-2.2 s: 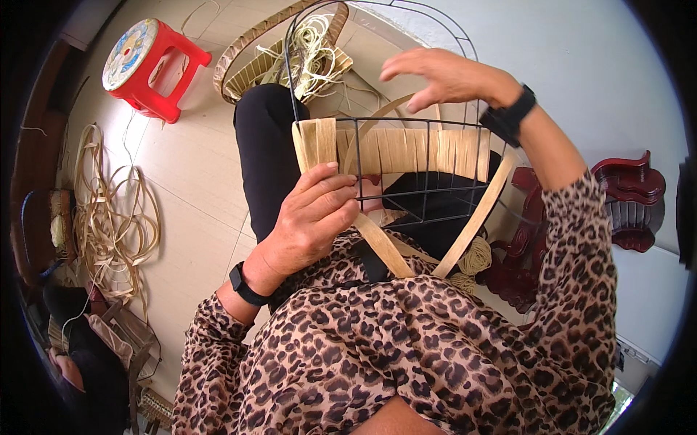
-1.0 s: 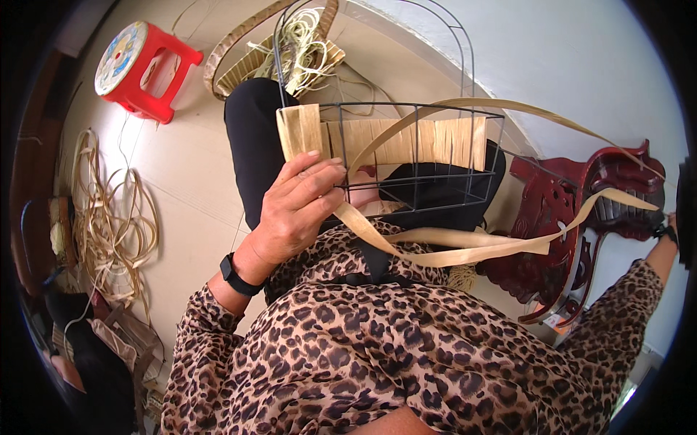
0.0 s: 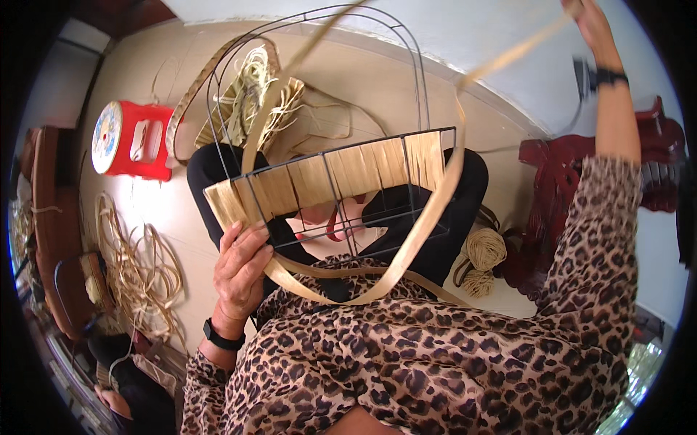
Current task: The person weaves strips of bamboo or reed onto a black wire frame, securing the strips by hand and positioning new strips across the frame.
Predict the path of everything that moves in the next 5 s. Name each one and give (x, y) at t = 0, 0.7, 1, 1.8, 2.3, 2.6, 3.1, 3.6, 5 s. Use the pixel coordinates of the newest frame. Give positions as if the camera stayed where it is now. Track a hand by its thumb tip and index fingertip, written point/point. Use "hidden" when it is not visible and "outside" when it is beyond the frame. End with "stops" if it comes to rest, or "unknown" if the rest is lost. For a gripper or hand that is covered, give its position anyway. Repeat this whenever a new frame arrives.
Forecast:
black wire basket frame: (335, 183) (337, 187) (348, 180) (353, 173) (354, 172) (355, 170) (349, 165) (346, 168) (352, 175)
long flat tan reed strip: (427, 220) (321, 273) (335, 270) (359, 261) (361, 259) (344, 263) (354, 265) (352, 245) (334, 270)
left hand: (274, 246)/(278, 240) (295, 236)/(297, 226) (309, 229)/(311, 221) (322, 228)/(323, 218) (320, 226)/(320, 215) (325, 226)/(329, 212) (338, 239)/(337, 228) (289, 116)/(299, 110) (315, 207)/(313, 186)
right hand: (567, 19)/(558, 20) (589, 178)/(588, 159) (407, 87)/(390, 70) outside (590, 127)/(586, 132) (539, 103)/(532, 106) (326, 191)/(341, 201) (317, 199)/(325, 212) (323, 241)/(343, 252)

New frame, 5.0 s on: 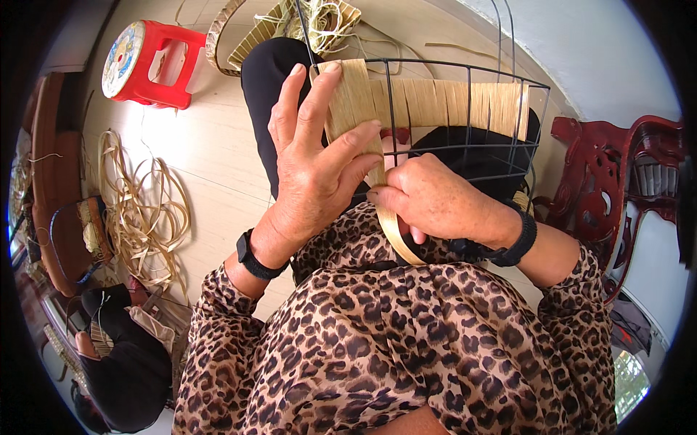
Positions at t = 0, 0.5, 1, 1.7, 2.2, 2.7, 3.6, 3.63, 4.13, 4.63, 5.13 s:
black wire basket frame: (427, 117) (425, 115) (426, 107) (442, 108) (451, 126) (453, 131) (452, 115) (452, 116) (446, 115) (447, 118) (447, 122)
long flat tan reed strip: (390, 226) (389, 227) (399, 213) (407, 212) (414, 223) (412, 225) (435, 210) (435, 210) (361, 29) (372, 24) (369, 17)
left hand: (376, 148)/(381, 122) (376, 149)/(384, 112) (376, 141)/(385, 109) (385, 135)/(399, 85) (382, 141)/(391, 90) (372, 150)/(397, 82) (340, 57)/(354, 7) (345, 54)/(358, 13) (353, 46)/(358, 39) (368, 49)/(370, 44) (365, 52)/(376, 51)
right hand: (381, 191)/(399, 205) (384, 200)/(409, 212) (481, 97)/(498, 110) (401, 97)/(385, 95) (416, 150)/(386, 155) (426, 171)/(403, 179) (380, 88)/(374, 104) (376, 76)/(372, 89) outside/(356, 19) outside outside

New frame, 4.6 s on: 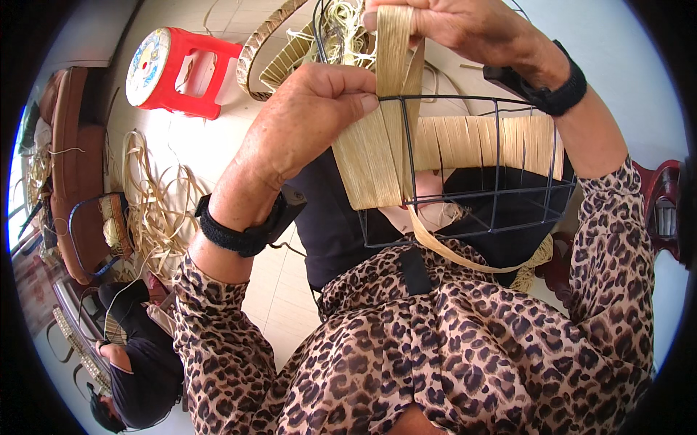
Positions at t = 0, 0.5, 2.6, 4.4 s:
black wire basket frame: (454, 158) (454, 161) (440, 128) (445, 148)
long flat tan reed strip: (392, 71) (390, 63) (373, 22) (462, 35)
left hand: (388, 92)/(390, 86) (385, 95)/(395, 92) (386, 53)/(391, 51) (380, 83)/(384, 79)
right hand: (379, 36)/(408, 49) (373, 26)/(383, 38) unknown

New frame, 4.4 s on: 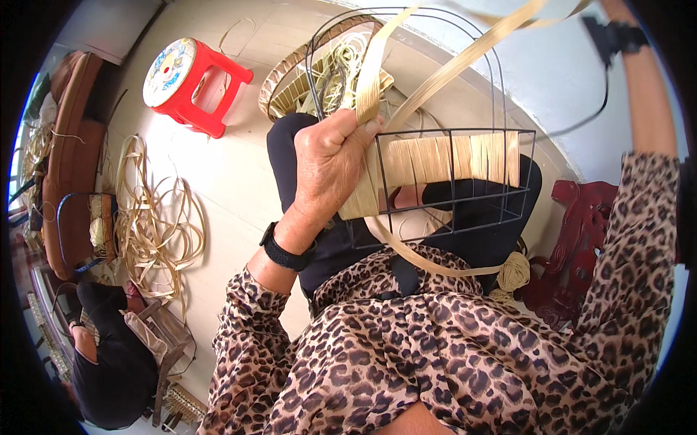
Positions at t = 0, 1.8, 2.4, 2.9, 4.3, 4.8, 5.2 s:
black wire basket frame: (430, 174) (424, 172) (424, 164) (419, 157) (437, 168) (428, 167) (428, 169)
long flat tan reed strip: (446, 74) (463, 21) (377, 79) (502, 144) (404, 192) (388, 201) (455, 195)
left hand: (376, 115)/(379, 112) (370, 103)/(370, 108) (370, 112)/(360, 119) (386, 169)/(396, 155) (379, 107)/(382, 104) (378, 180)/(362, 108) (373, 199)/(386, 131)

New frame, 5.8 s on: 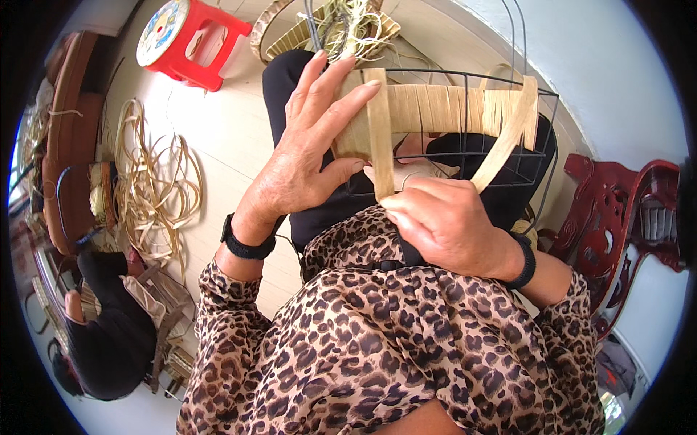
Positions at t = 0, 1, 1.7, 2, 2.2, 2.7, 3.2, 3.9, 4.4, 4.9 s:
black wire basket frame: (441, 122) (451, 120) (443, 126) (442, 126) (442, 122) (425, 118) (413, 122) (410, 121) (397, 111) (414, 97)
long flat tan reed strip: (383, 169) (426, 169) (394, 172) (490, 169) (494, 159) (482, 139) (408, 161) (450, 163) (502, 161) (394, 239)
left hand: (368, 156)/(390, 79) (406, 152)/(407, 149) (385, 161)/(383, 153) (391, 165)/(395, 127) (392, 159)/(407, 109) (374, 142)/(410, 70) (366, 133)/(406, 72) (357, 131)/(392, 75) (333, 121)/(365, 64) (358, 87)/(388, 47)
right hand: (407, 208)/(411, 205) (443, 200)/(438, 190) (412, 210)/(418, 208) (404, 206)/(408, 201) (403, 198)/(405, 191) (391, 184)/(392, 175) (437, 126)/(435, 108) (556, 155)/(560, 145) (660, 195)/(662, 199) (571, 270)/(578, 218)

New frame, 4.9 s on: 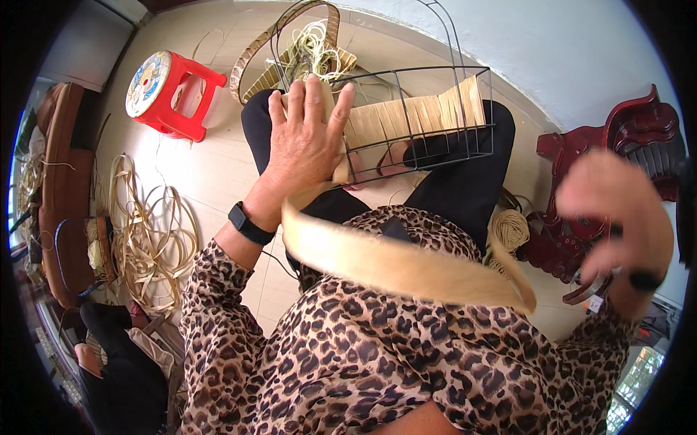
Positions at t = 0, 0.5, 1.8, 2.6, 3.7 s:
black wire basket frame: (392, 122) (403, 132) (426, 163) (426, 148) (423, 155)
long flat tan reed strip: (397, 266) (407, 241) (403, 265) (409, 251) (423, 246)
left hand: (337, 122)/(359, 76) (355, 135)/(378, 87) (375, 178)/(412, 131) (358, 111)/(365, 111) (348, 124)/(358, 121)
right hand: (582, 251)/(577, 199) (420, 83)/(416, 78) (381, 173)/(387, 167) (344, 110)/(364, 110) (364, 112)/(380, 103)

